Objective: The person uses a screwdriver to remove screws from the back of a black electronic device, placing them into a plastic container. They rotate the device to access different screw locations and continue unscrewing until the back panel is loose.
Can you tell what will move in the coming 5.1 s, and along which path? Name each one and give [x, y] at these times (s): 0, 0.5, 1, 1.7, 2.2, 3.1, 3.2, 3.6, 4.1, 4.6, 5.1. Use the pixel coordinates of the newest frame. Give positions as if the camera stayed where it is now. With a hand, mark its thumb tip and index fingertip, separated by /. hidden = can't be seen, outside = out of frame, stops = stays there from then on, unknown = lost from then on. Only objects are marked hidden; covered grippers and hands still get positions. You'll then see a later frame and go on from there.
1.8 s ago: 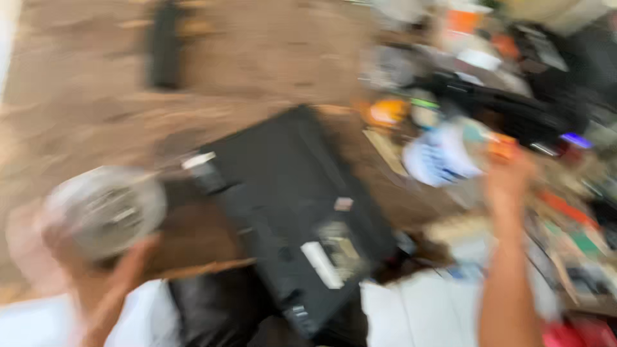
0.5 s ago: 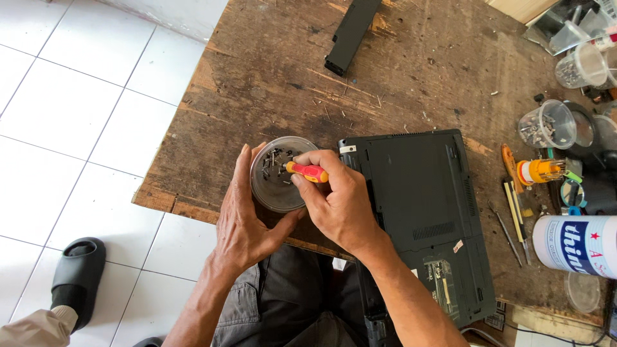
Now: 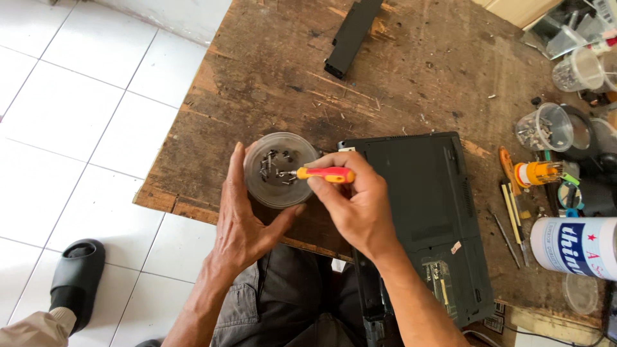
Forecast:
red and yellow screwdriver: [320, 173] [400, 210] [414, 238] [413, 239] [408, 236] [395, 185] [391, 182] [375, 173] [369, 178] [365, 179] [374, 167]
left hand: [298, 208]/[238, 148] [333, 222]/[332, 193] [361, 226]/[361, 220] [354, 221]/[350, 209] [356, 220]/[354, 210] [347, 208]/[335, 178] [349, 208]/[337, 178] [348, 206]/[338, 177] [353, 186]/[355, 174] [352, 179]/[355, 173] [352, 179]/[351, 173]
right hand: [311, 179]/[313, 171] [402, 215]/[404, 204] [414, 245]/[418, 232] [413, 249]/[419, 237] [405, 241]/[407, 232] [394, 193]/[394, 185] [392, 188]/[390, 180] [374, 176]/[369, 173] [361, 186]/[368, 164] [364, 182]/[372, 163] [357, 166]/[392, 180]

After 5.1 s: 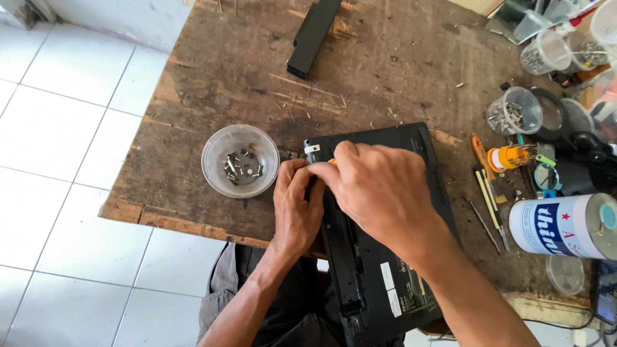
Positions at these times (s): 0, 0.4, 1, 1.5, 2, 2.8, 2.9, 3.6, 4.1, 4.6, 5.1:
red and yellow screwdriver: [333, 162] [322, 172] [329, 167] [326, 168] [325, 172] [329, 169] [330, 169] [325, 169] hidden hidden hidden
left hand: [320, 176]/[317, 170] [322, 175]/[319, 169] [318, 178]/[319, 172] [313, 177]/[318, 169] [316, 176]/[319, 171] [318, 181]/[315, 176] [316, 181]/[315, 177] [315, 180]/[315, 176] [314, 180]/[316, 176] [311, 183]/[314, 178] [313, 188]/[313, 175]
right hand: [316, 162]/[351, 173] [319, 163]/[350, 171] [314, 176]/[342, 166] [309, 178]/[335, 162] [311, 179]/[325, 160] [314, 171]/[350, 177] [313, 178]/[338, 169] [325, 173]/[336, 174] [324, 178]/[325, 171] [317, 181]/[322, 175] [314, 173]/[323, 171]

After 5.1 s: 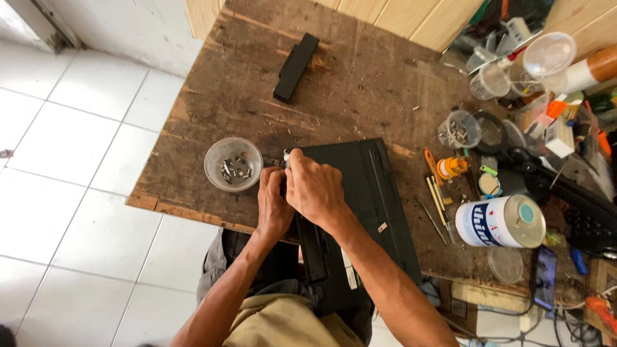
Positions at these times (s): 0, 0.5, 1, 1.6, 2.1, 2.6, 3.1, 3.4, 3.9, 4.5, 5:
red and yellow screwdriver: hidden [351, 182] [424, 296] [417, 295] [406, 277] [396, 270] [390, 266] [379, 230] [279, 164] [251, 164] [249, 166]
black laptop: [353, 225] [353, 225] [347, 217] [346, 210] [347, 182] stops
left hand: [291, 185]/[291, 174] [287, 217]/[276, 196] [297, 241]/[290, 227] [305, 263]/[305, 257] [285, 242]/[292, 218] [300, 264]/[296, 225] [296, 248]/[298, 232] [257, 226]/[258, 210] [236, 192]/[196, 163] [237, 195]/[197, 167] [239, 198]/[200, 172]
right hand: [288, 171]/[295, 170] [354, 188]/[355, 175] [412, 292]/[413, 288] [408, 281]/[402, 289] [393, 264]/[392, 274] [379, 257]/[378, 260] [374, 256]/[376, 253] [373, 240]/[382, 228] [284, 171]/[277, 159] [253, 168]/[244, 156] [250, 170]/[242, 157]

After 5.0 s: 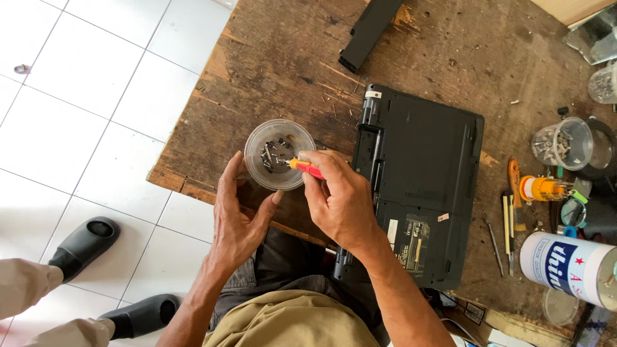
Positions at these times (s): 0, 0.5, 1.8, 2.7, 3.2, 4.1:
red and yellow screwdriver: [305, 167] [285, 166] [420, 215] [302, 164] [394, 222] [421, 268]
left hand: [282, 196]/[239, 155] [282, 195]/[239, 154] [276, 201]/[238, 170] [256, 210]/[223, 177] [325, 219]/[336, 193] [357, 241]/[355, 236]
right hand: [305, 172]/[298, 154] [288, 172]/[277, 153] [423, 223]/[434, 204] [303, 167]/[295, 148] [400, 228]/[403, 205] [426, 277]/[426, 259]

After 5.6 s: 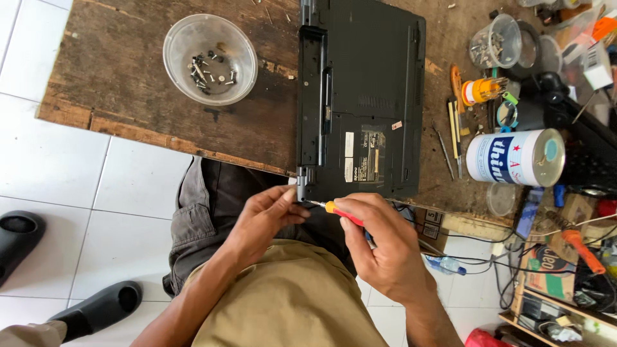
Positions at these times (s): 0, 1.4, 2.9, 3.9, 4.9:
red and yellow screwdriver: [340, 211] [312, 202] hidden hidden hidden
left hand: [292, 192]/[304, 192] [297, 208]/[300, 201] [305, 224]/[298, 191] [298, 226]/[293, 193] [296, 219]/[285, 189]
right hand: [347, 219]/[337, 204] [313, 203]/[315, 200] [322, 208]/[319, 206] [317, 217]/[309, 201] [301, 208]/[317, 199]

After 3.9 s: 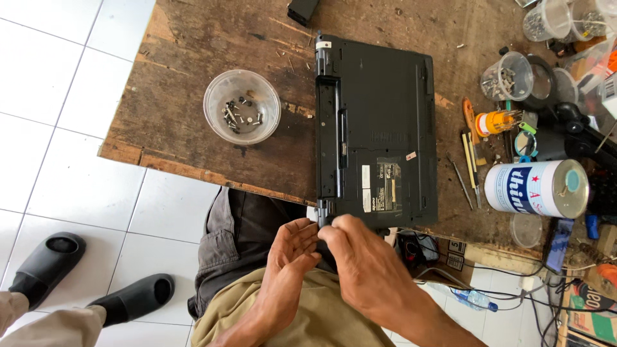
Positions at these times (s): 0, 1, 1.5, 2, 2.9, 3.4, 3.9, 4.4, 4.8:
red and yellow screwdriver: hidden hidden hidden hidden [368, 147] [363, 152] [358, 157] [358, 157] [370, 157]
black laptop: [376, 135] [377, 133] [374, 135] [387, 114] [398, 97] stops
left hand: [316, 254]/[312, 222] [314, 247]/[304, 217] [322, 236]/[311, 205] [319, 202]/[318, 198] [328, 168]/[327, 165] [324, 167]/[330, 163] [328, 171]/[334, 151] [334, 173]/[332, 147] [338, 172]/[330, 153]
right hand: [334, 246]/[326, 231] [319, 237]/[334, 229] [341, 249]/[332, 236] [339, 199]/[340, 190] [351, 164]/[366, 145] [357, 161]/[357, 155] [346, 159]/[360, 151] [346, 160]/[349, 146] [361, 160]/[367, 140]

